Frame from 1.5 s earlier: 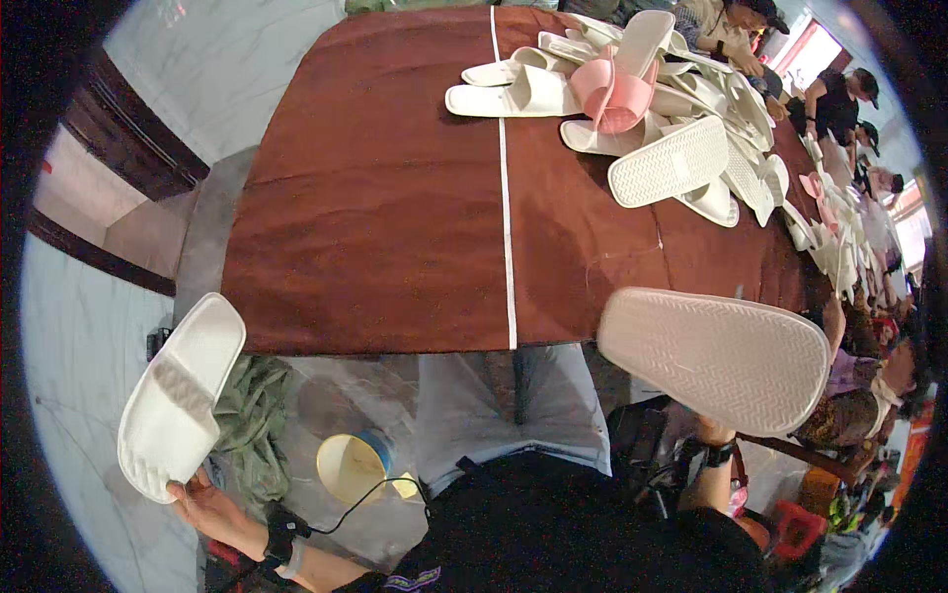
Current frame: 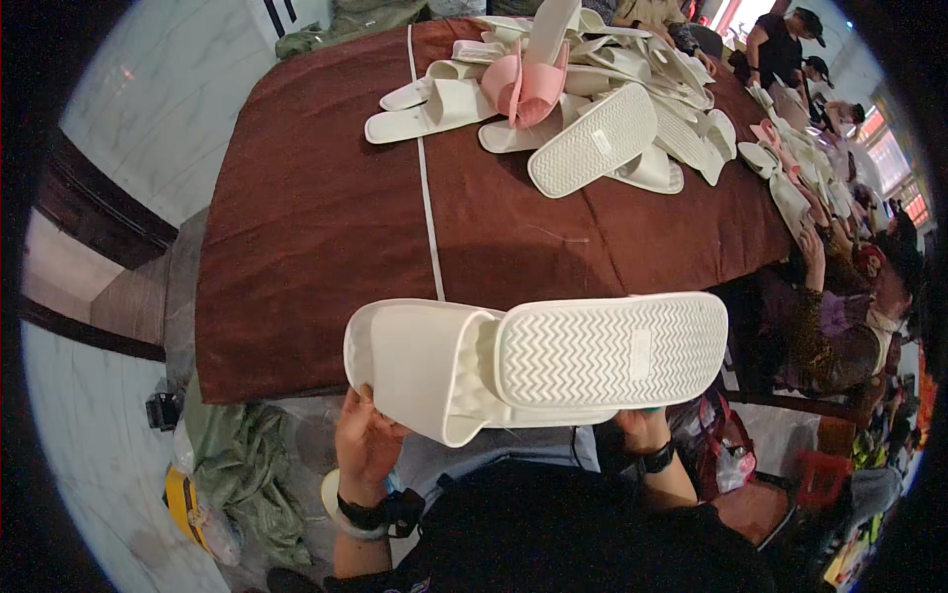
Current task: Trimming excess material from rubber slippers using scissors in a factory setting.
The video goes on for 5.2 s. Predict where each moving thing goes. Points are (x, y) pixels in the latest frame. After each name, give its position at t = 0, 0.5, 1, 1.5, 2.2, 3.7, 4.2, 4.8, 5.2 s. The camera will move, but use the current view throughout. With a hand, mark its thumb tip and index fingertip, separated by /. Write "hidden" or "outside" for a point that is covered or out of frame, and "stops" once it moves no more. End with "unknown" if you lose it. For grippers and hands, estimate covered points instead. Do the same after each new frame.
teal-handled scissors: hidden hidden (673, 414) (725, 351) (764, 198) (563, 321) (439, 378) (437, 409) (442, 414)
white rubber slipper: (452, 371) (504, 380) (534, 362) (752, 230) (781, 154) hidden hidden hidden hidden
white rubber slipper: (610, 351) (596, 396) (610, 381) (750, 284) (802, 194) hidden hidden hidden hidden
white rubber slipper: (592, 141) (592, 141) (592, 141) (592, 141) (592, 141) (389, 163) (296, 330) (309, 413) (303, 420)
white rubber slipper: (521, 133) (521, 133) (521, 133) (521, 133) (521, 133) (482, 144) (403, 298) stops
left hand: (365, 392)/(376, 372) (426, 394)/(437, 372) (430, 375)/(440, 393) (518, 245)/(506, 223) (277, 486)/(260, 476) (361, 319)/(350, 219) (310, 438)/(325, 367) (324, 485)/(341, 433) (323, 492)/(341, 438)
right hand: (652, 364)/(616, 349) (631, 394)/(617, 369) (660, 399)/(641, 363) (754, 335)/(743, 313) (773, 183)/(753, 173) (570, 325)/(538, 300) (456, 376)/(415, 380) (429, 422)/(425, 399) (429, 429)/(431, 398)

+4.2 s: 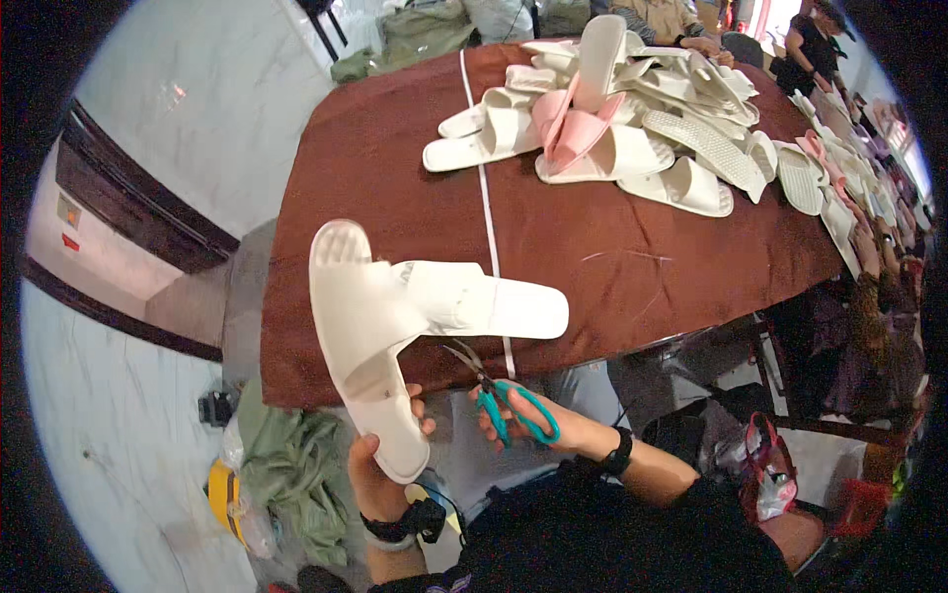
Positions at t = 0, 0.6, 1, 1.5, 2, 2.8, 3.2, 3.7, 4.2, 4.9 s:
teal-handled scissors: (496, 394) (492, 423) (496, 429) (476, 423) (500, 390) (461, 341) (582, 325) (706, 364) (505, 322) (623, 380)
white rubber slipper: (366, 344) (367, 420) (361, 427) (357, 433) (278, 460) (317, 374) (317, 398) (321, 400) (340, 427) (348, 437)
white rubber slipper: (471, 302) (471, 302) (471, 302) (471, 302) (471, 302) (471, 302) (471, 302) (471, 302) (456, 331) (621, 291)
left hand: (371, 441)/(389, 379) (377, 487)/(398, 441) (374, 493)/(397, 445) (371, 502)/(390, 450) (309, 523)/(309, 459) (367, 444)/(371, 366) (360, 455)/(360, 385) (385, 470)/(354, 392) (293, 475)/(315, 389) (319, 466)/(338, 443)
right hand: (512, 393)/(473, 395) (483, 435)/(481, 414) (483, 442)/(487, 413) (465, 437)/(471, 417) (491, 421)/(491, 383) (458, 357)/(458, 320) (560, 337)/(574, 294) (690, 374)/(711, 341) (488, 344)/(505, 306) (618, 320)/(582, 300)

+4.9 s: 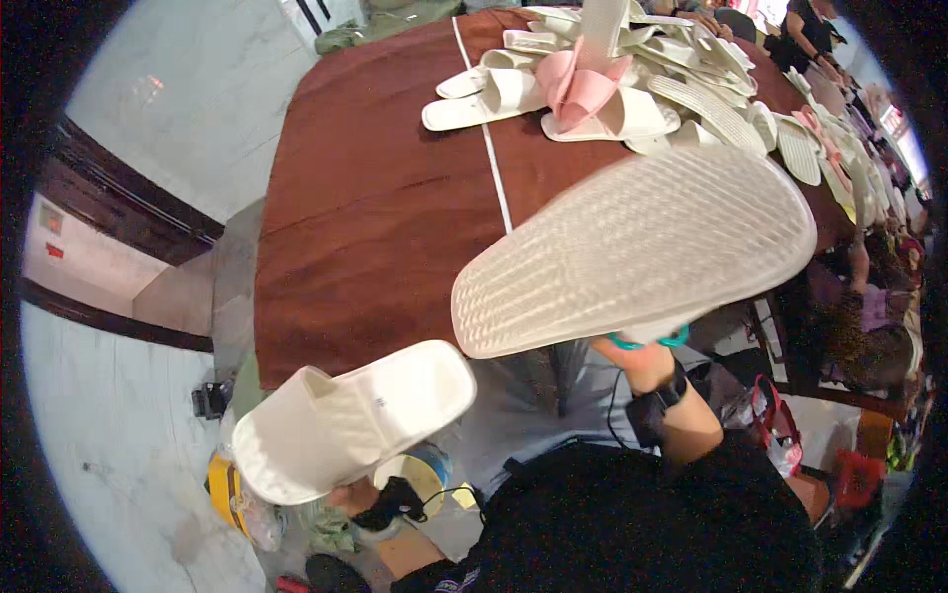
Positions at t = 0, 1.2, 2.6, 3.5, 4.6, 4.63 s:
teal-handled scissors: (649, 338) (696, 380) (724, 155) (615, 307) (625, 400) (619, 403)
white rubber slipper: (353, 421) (497, 390) hidden hidden hidden hidden
white rubber slipper: (634, 249) (589, 386) hidden hidden hidden hidden
white rubber slipper: (678, 142) (678, 142) (679, 148) (548, 264) (501, 271) (501, 271)
white rubber slipper: hidden hidden hidden (648, 203) (608, 238) (608, 238)
left hand: (322, 455)/(342, 428) (548, 435)/(539, 366) (629, 316)/(629, 269) (565, 344)/(542, 295) (553, 402)/(551, 365) (563, 406)/(564, 372)
right hand: (641, 276)/(603, 256) (695, 381)/(659, 362) (710, 152)/(731, 152) (600, 311)/(609, 280) (624, 405)/(593, 401) (619, 412)/(587, 408)

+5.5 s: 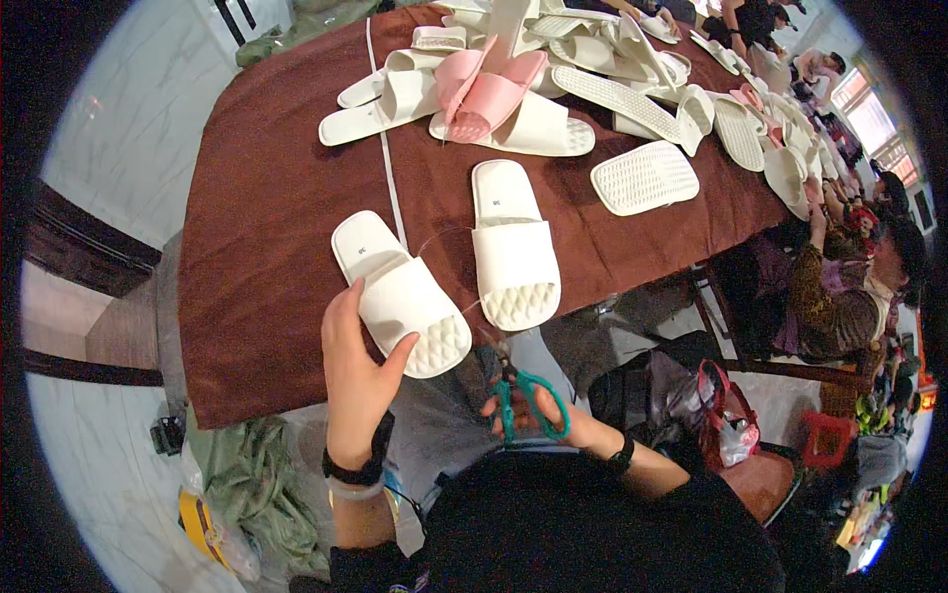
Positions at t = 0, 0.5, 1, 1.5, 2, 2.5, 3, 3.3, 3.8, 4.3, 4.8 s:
teal-handled scissors: (518, 391) (502, 365) (542, 333) (531, 332) (696, 322) (637, 345) (648, 355) (722, 254) (662, 196) (690, 166) (686, 118)
white rubber slipper: (400, 294) (398, 300) (368, 317) (353, 317) (308, 377) (424, 406) (494, 372) (652, 123) hidden hidden hidden
white rubber slipper: (514, 246) (514, 246) (509, 245) (510, 249) (576, 410) (528, 364) (581, 354) (691, 172) hidden hidden hidden
white rubber slipper: (644, 178) (644, 178) (644, 178) (644, 178) (644, 178) (644, 178) (644, 178) (644, 178) (649, 179) (652, 124) (594, 155)
white rubber slipper: (616, 101) (616, 101) (616, 101) (616, 101) (616, 101) (616, 101) (616, 101) (616, 101) (616, 101) (558, 180) (470, 304)
left hand: (402, 336)/(359, 285) (404, 345)/(362, 296) (354, 368)/(319, 322) (354, 395)/(328, 377) (255, 446)/(248, 429) (330, 423)/(332, 400) (402, 385)/(412, 352) (454, 352)/(463, 319) (434, 386)/(424, 354) (452, 387)/(442, 353) (501, 367)/(492, 320)
right hand: (527, 392)/(497, 387) (489, 366)/(486, 361) (544, 344)/(550, 303) (544, 345)/(539, 311) (680, 322)/(684, 288) (611, 341)/(619, 318) (630, 355)/(619, 345) (724, 229)/(714, 221) (653, 203)/(657, 172) (680, 162)/(693, 143) (639, 122)/(647, 98)

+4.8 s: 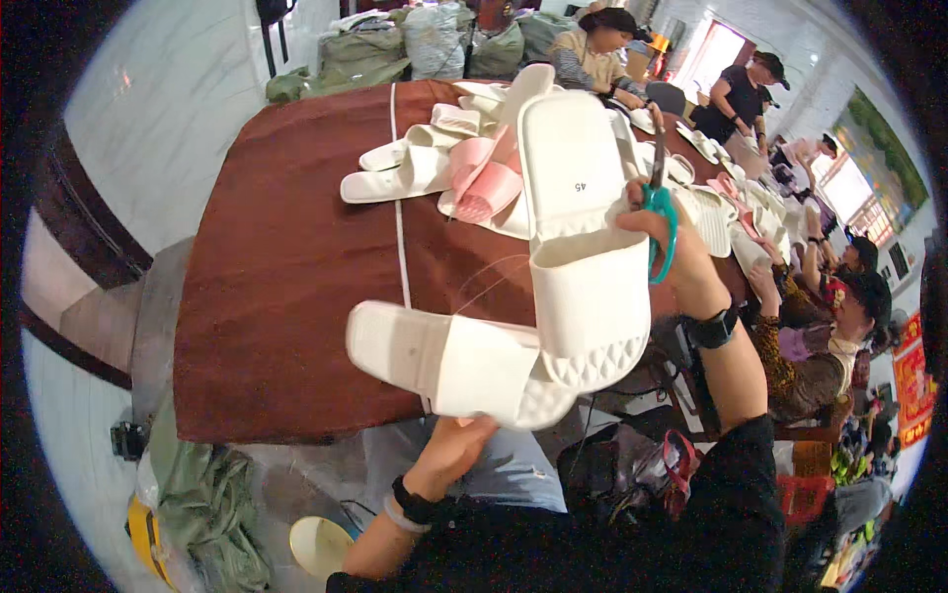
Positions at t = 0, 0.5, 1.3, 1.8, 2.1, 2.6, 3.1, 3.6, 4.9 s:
teal-handled scissors: (658, 215) (537, 267) (493, 515) (523, 472) (515, 456) (518, 454) (494, 442) (518, 394) (612, 424)
white rubber slipper: (585, 245) (487, 315) (487, 315) (487, 315) (487, 315) (487, 315) (487, 315) (482, 322) (527, 436)
white rubber slipper: (462, 365) (408, 365) (402, 374) (402, 374) (402, 374) (400, 377) (397, 382) (342, 398) (437, 463)
left hand: (489, 418)/(483, 379) (388, 414)/(385, 397) (464, 503)/(473, 483) (441, 475)/(436, 454) (380, 452)/(352, 426) (400, 449)/(399, 441) (393, 457)/(394, 447) (300, 461)/(304, 444) (346, 445)/(374, 438)
right hand: (621, 219)/(629, 199) (523, 260)/(536, 258) (484, 539)/(459, 524) (523, 490)/(496, 469) (525, 460)/(500, 455) (517, 453)/(501, 448) (485, 450)/(478, 436) (525, 408)/(519, 376) (590, 426)/(601, 397)

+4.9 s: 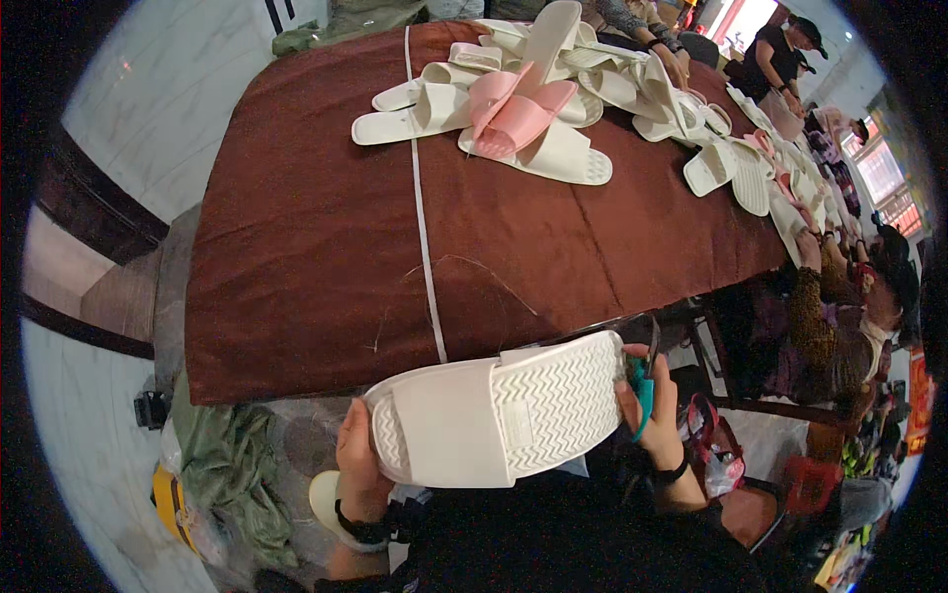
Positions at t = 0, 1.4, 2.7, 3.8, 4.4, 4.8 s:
teal-handled scissors: (643, 385) (592, 166) (534, 439) (602, 383) (670, 361) (610, 402)
white rubber slipper: (547, 153) (552, 151) (402, 336) (360, 360) (393, 403) (415, 426)
white rubber slipper: hidden hidden (518, 302) (529, 312) (546, 351) (512, 411)
left hand: (357, 403)/(387, 394) (325, 473)/(315, 462) (402, 407)/(389, 387) (342, 435)/(331, 412) (303, 436)/(306, 415) (327, 425)/(346, 413)
right hand: (620, 387)/(634, 355) (575, 172)/(591, 154) (515, 444)/(509, 412) (582, 378)/(580, 353) (656, 338)/(642, 332) (586, 401)/(590, 381)

